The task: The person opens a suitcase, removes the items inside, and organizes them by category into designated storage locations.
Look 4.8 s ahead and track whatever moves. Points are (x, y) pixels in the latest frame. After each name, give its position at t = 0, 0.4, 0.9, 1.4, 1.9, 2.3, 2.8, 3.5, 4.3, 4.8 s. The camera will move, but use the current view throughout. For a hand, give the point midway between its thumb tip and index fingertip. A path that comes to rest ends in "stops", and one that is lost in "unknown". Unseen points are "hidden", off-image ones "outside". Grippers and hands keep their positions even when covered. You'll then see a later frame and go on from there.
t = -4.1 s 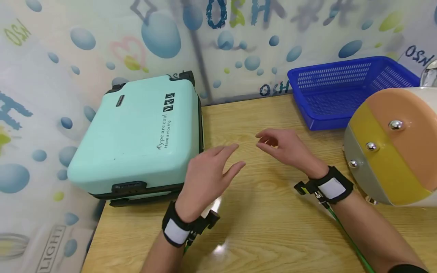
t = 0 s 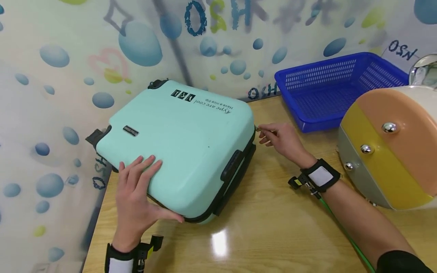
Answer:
mint green suitcase: (180, 149) (180, 146) (182, 144) (187, 134) (189, 136) (190, 133) (192, 130) stops
left hand: (176, 190) (191, 181) (169, 168) (194, 155) (170, 157) (175, 155) (181, 152) (191, 148) (96, 158) (137, 151)
right hand: (265, 130) (265, 127) (264, 128) (262, 129) (263, 129) (265, 131) (272, 136) (277, 141) stops

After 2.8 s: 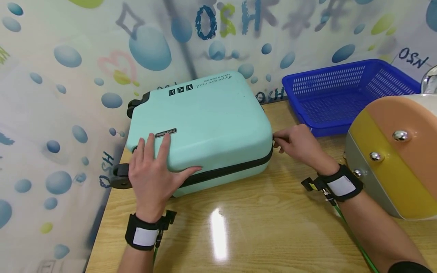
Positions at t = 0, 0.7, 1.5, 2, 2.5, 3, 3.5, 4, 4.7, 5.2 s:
mint green suitcase: (201, 132) (203, 130) (203, 133) (202, 133) (206, 133) (208, 136) (206, 141) (201, 146) (194, 144) (193, 138)
left hand: (189, 153) (199, 150) (107, 156) (145, 151) (160, 156) (168, 160) (181, 171) (181, 184) (194, 181) (206, 173)
right hand: (279, 140) (284, 145) (282, 149) (282, 147) (285, 140) (288, 137) (286, 131) (277, 128) (263, 134) (259, 139)

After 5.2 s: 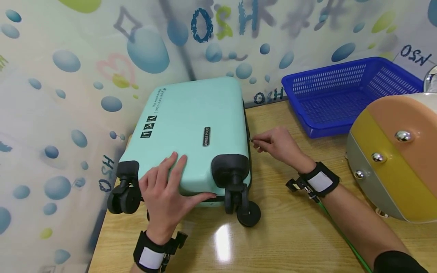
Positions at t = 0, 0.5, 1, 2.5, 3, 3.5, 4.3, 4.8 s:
right hand: (258, 141) (262, 155) (266, 170) (261, 203) (259, 155) (252, 129) (244, 128) (251, 135)

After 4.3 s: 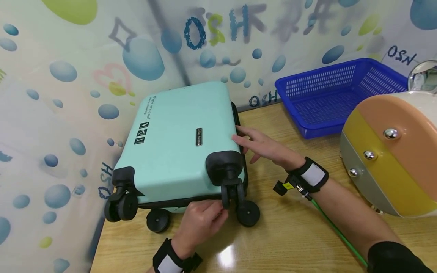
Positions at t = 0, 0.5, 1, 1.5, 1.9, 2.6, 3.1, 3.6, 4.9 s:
left hand: (229, 210) (228, 207) (229, 207) (203, 209) (174, 211) (144, 211) (125, 214) (126, 191) (82, 176)
right hand: (239, 130) (246, 138) stops

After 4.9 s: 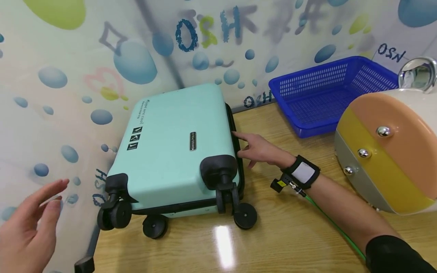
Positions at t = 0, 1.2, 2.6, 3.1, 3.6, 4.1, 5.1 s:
mint green suitcase: (178, 148) (178, 148) (171, 149) (170, 154) (174, 158) (179, 161) (182, 163)
left hand: (73, 185) (235, 175) unknown
right hand: (241, 142) (239, 143) (262, 133) (276, 129) (284, 129) (289, 129) (289, 129)

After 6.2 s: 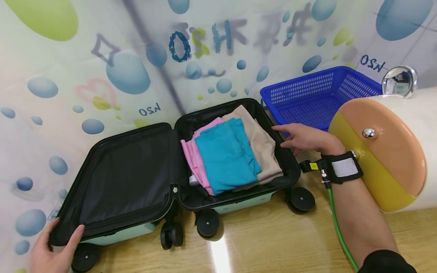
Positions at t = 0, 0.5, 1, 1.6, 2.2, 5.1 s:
folded teal garment: (227, 155) (227, 155) (227, 155) (228, 157) (231, 156) (294, 91)
left hand: (70, 221) (140, 166) (214, 166) (223, 164) (224, 170) (285, 111)
right hand: (282, 136) (271, 112) (237, 121) (233, 133) (235, 132) unknown

